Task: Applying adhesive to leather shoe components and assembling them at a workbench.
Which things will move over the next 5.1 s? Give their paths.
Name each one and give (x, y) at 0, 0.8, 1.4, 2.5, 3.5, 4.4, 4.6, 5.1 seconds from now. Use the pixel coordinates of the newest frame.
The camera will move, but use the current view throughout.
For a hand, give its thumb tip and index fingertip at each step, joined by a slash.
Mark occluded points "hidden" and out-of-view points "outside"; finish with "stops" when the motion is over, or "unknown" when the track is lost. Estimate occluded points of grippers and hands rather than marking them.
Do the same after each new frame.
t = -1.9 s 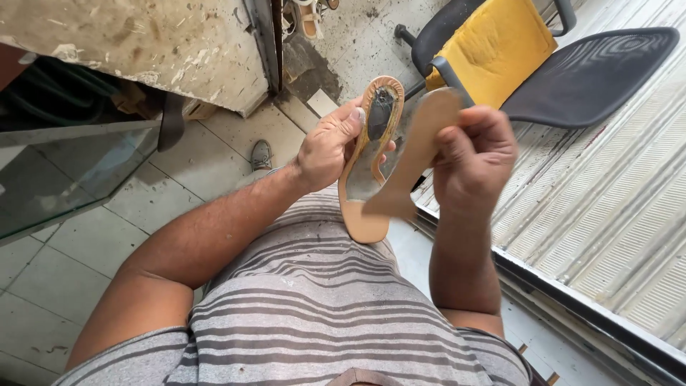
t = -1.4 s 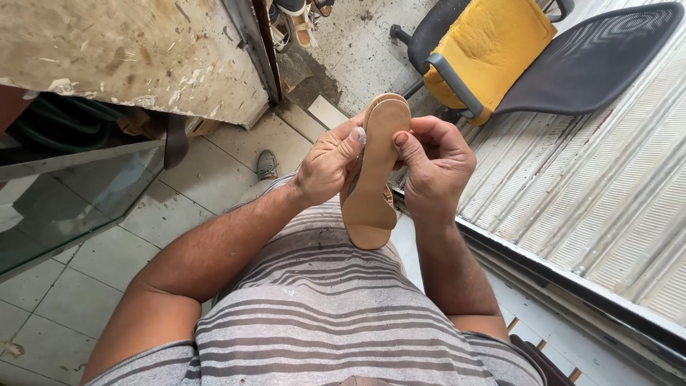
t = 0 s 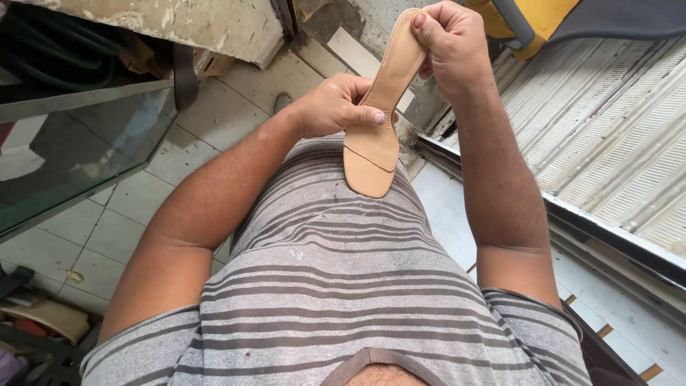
tan full-length insole: (381, 116) (395, 100) (403, 69) (368, 66) (379, 85) (387, 100) (394, 107) (394, 106)
tan leather liner piece: (388, 91) (407, 70) (408, 72) (374, 90) (384, 111) (390, 128) stops
left hand: (383, 121)/(387, 116) (395, 102)/(398, 87) (380, 53)/(385, 38) (368, 60)/(354, 39) (364, 68)/(371, 48) (387, 60)/(367, 74) (386, 63)/(371, 73) (392, 75)/(391, 59)
right hand: (414, 15)/(413, 32) (431, 15)/outside (407, 93)/(414, 92) (370, 112)/(370, 115) (388, 67)/(389, 64) (401, 55)/(403, 79) (412, 56)/(411, 88) (396, 84)/(403, 86)

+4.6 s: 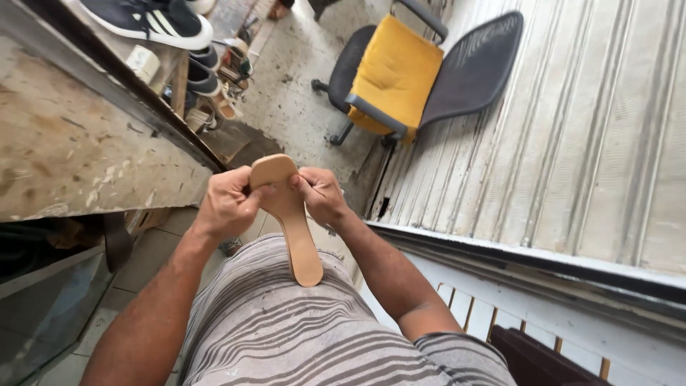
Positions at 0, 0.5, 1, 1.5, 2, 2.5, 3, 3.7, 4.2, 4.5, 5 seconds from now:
tan full-length insole: (290, 212) (291, 212) (284, 176) (269, 163) (268, 147) (319, 165) (332, 175) (334, 188) (308, 208) (237, 259) outside
tan leather liner piece: (297, 231) (296, 230) (290, 185) (284, 176) (279, 158) (322, 180) (332, 192) (334, 203) (306, 221) (233, 268) outside
left hand: (270, 186)/(261, 194) (281, 191)/(275, 181) (296, 187)/(289, 191) (279, 162)/(279, 165) (293, 169)/(284, 165) (327, 203)/(317, 193) (337, 213)/(328, 197) (330, 181)/(327, 178) (307, 210)/(305, 209) (240, 266)/(240, 255) outside
right hand: (293, 174)/(302, 195) (288, 196)/(294, 196) (295, 194)/(299, 202) (303, 198)/(301, 192) (305, 194)/(312, 168) (318, 165)/(325, 152) (329, 177)/(336, 168) (329, 177)/(334, 174) (313, 200)/(319, 199) unknown

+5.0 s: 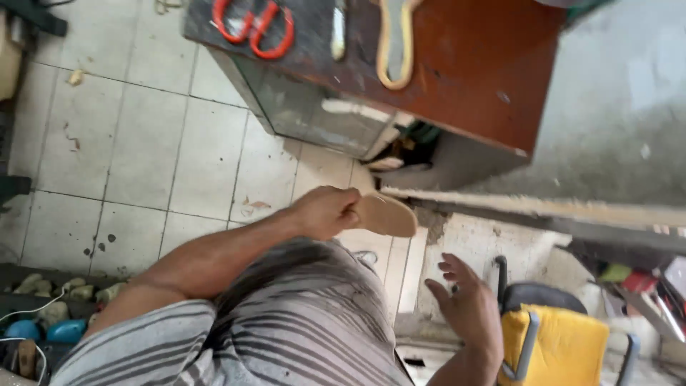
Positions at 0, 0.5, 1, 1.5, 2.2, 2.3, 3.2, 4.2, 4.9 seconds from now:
tan full-length insole: (370, 212) (208, 52) outside outside outside outside (310, 4) stops
tan leather liner piece: (364, 211) (205, 66) outside (228, 6) (302, 13) (301, 8) (305, 21) stops
red-handled scissors: (255, 19) (255, 19) (232, 12) (448, 69) (478, 85) stops
round metal jar lid: hidden hidden outside outside outside outside (398, 14) (399, 20) (399, 20)
long wooden glue brush: (339, 24) (339, 24) (339, 24) (339, 24) (339, 24) (339, 24) (339, 24) (430, 50) outside
left hand: (355, 214)/(349, 211) (195, 52)/(182, 56) outside outside outside outside outside outside outside
right hand: (428, 283)/(445, 255) (281, 125)/(280, 99) (238, 48)/(237, 20) (455, 62)/(459, 48) outside outside (384, 4)/outside (377, 1)/outside outside

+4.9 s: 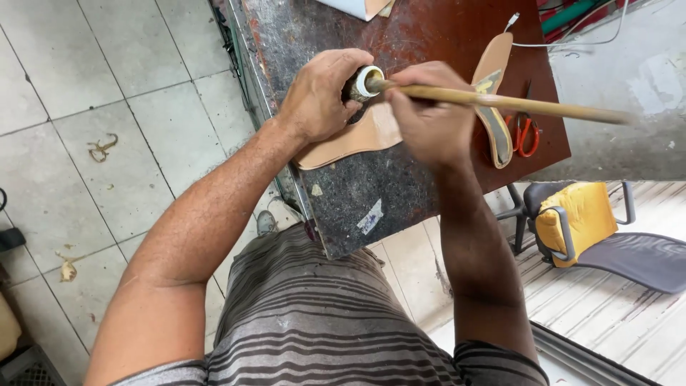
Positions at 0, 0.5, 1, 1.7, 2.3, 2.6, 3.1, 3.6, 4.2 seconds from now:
tan full-length insole: (364, 134) (364, 134) (367, 125) (373, 122) (377, 119) (363, 142) (360, 140) (370, 140) (367, 141)
tan leather liner piece: (349, 140) (349, 140) (360, 129) (356, 127) (358, 125) (341, 146) (334, 144) (332, 145) (325, 150)
glue jar: (362, 86) (351, 71) (342, 74) stops
long wooden glue brush: (498, 102) (452, 102) (470, 105) (492, 109) (475, 123) (470, 167) (535, 170) (519, 165) (516, 158)
left hand: (361, 101)/(370, 62) (353, 96)/(344, 43) (346, 138)/(370, 147) (384, 147)/(375, 140) (373, 157)/(377, 142) (400, 162)/(385, 151) (393, 150)/(386, 145) (374, 154)/(381, 126) (378, 157)/(385, 123)
right hand: (395, 86)/(392, 84) (470, 95)/(461, 105) unknown

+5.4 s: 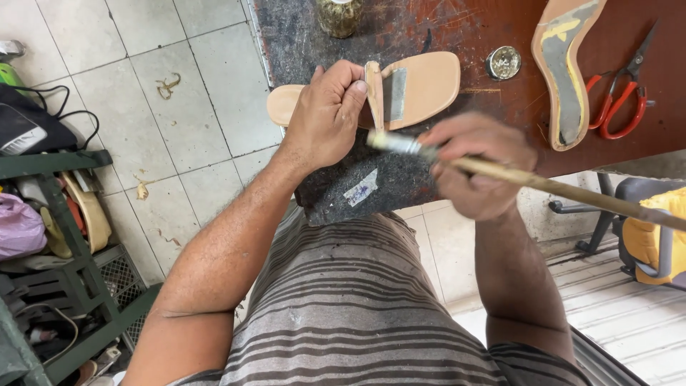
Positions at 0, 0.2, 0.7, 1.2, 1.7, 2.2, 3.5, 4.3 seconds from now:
tan full-length insole: (384, 96) (385, 97) (384, 96) (380, 96) (372, 97) (363, 97) stops
long wooden glue brush: (531, 180) (527, 211) (541, 143) (558, 168) (542, 169) (492, 145) (464, 20) (458, 38)
left hand: (360, 81)/(364, 96) (361, 79)/(367, 95) (361, 82)/(363, 100) (361, 100)/(366, 100) (366, 111)/(369, 93) (349, 104)/(365, 103) (370, 119)/(390, 92) (377, 122)/(390, 93)
right hand: (428, 163)/(432, 158) (426, 169)/(423, 179) (433, 114)/(443, 112) (440, 121)/(435, 126) (436, 116)/(428, 124) (423, 107)/(416, 117) (466, 90)/(480, 85) (409, 122)/(466, 90)

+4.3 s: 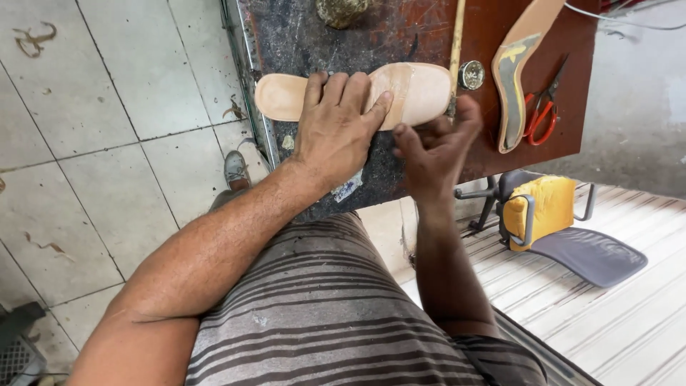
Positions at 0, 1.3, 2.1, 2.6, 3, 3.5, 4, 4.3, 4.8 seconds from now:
tan full-length insole: (362, 95) (345, 246) (435, 316) (451, 338) (469, 330) (471, 313) (473, 254) (464, 264) (455, 301)
tan leather liner piece: (337, 98) (333, 268) (426, 331) (445, 351) (460, 343) (458, 322) (475, 246) (468, 255) (465, 290)
left hand: (372, 119)/(387, 91) (356, 210)/(332, 209) (438, 284)/(428, 283) (470, 309)/(458, 309) (488, 318)/(476, 280) (470, 312)/(470, 309) unknown
right hand: (403, 122)/(458, 97) (369, 207)/(398, 181) (463, 303)/(482, 274) (463, 312)/(472, 306) (489, 314)/(492, 307) (488, 298)/(508, 291) (478, 284)/(479, 287) (464, 296)/(462, 298) (487, 280)/(508, 268)

